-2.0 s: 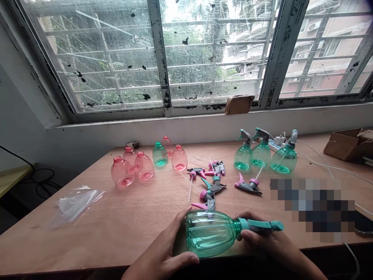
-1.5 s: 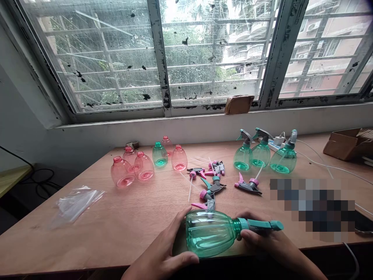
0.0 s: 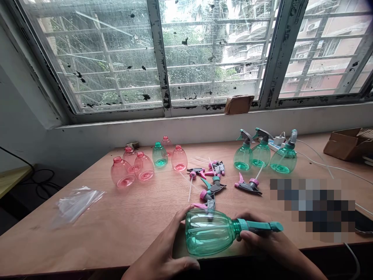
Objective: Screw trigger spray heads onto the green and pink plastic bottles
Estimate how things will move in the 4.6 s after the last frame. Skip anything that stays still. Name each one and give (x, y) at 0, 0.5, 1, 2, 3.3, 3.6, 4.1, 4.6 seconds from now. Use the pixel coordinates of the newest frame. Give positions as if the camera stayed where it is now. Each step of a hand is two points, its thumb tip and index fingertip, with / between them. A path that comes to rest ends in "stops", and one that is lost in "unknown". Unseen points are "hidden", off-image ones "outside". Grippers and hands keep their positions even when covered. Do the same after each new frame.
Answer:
left hand: (197, 269)/(196, 207) (195, 247)/(193, 206) (197, 267)/(193, 205) (197, 269)/(193, 206) (195, 261)/(194, 206) (197, 274)/(193, 208) (196, 270)/(194, 207) (197, 252)/(195, 207)
right hand: (238, 230)/(235, 229) (238, 231)/(235, 230) (238, 229)/(235, 229) (238, 232)/(235, 230) (238, 228)/(241, 237) (238, 230)/(240, 238) (239, 228)/(241, 238) (239, 228)/(239, 235)

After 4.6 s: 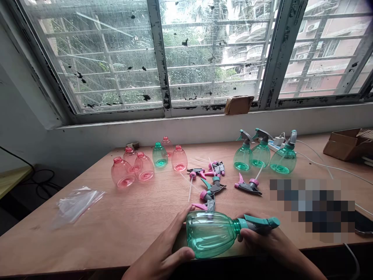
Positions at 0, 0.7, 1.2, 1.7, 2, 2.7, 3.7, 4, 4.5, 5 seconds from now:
left hand: (197, 252)/(196, 207) (193, 266)/(194, 207) (192, 267)/(193, 207) (195, 250)/(194, 208) (197, 261)/(194, 208) (197, 263)/(194, 208) stops
right hand: (239, 228)/(239, 236) (238, 228)/(240, 238) (238, 228)/(237, 235) (238, 228)/(236, 231) (238, 228)/(234, 229) stops

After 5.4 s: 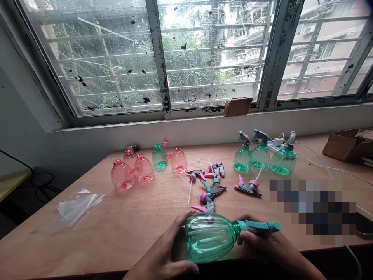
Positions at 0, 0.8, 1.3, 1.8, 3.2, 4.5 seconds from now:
left hand: (193, 274)/(195, 210) (198, 278)/(194, 209) (194, 273)/(192, 209) (189, 247)/(192, 211) outside/(193, 210) (197, 268)/(192, 210)

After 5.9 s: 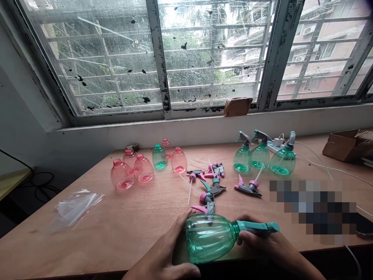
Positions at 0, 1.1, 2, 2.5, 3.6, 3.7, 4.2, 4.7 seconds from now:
left hand: (195, 275)/(192, 211) (196, 273)/(195, 210) (195, 274)/(195, 211) (194, 277)/(195, 210) outside/(196, 211) (192, 251)/(192, 211) (193, 269)/(192, 211) (198, 272)/(192, 210)

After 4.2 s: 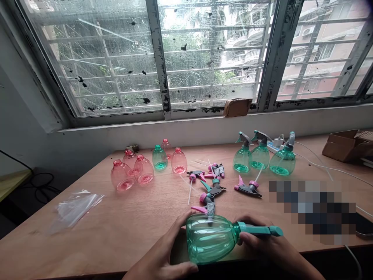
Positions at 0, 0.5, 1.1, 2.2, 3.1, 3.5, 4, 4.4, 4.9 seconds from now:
left hand: (193, 270)/(193, 211) (198, 272)/(193, 210) (194, 269)/(194, 211) (188, 243)/(193, 211) (194, 253)/(193, 211) (193, 268)/(193, 210) (195, 263)/(193, 211) (195, 270)/(192, 211) (195, 268)/(193, 209)

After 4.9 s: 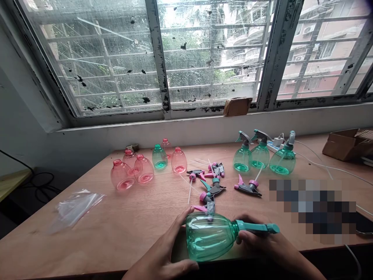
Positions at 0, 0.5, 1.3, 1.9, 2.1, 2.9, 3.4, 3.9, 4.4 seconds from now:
left hand: (194, 267)/(193, 208) (194, 255)/(193, 210) (193, 260)/(191, 211) (195, 262)/(193, 211) stops

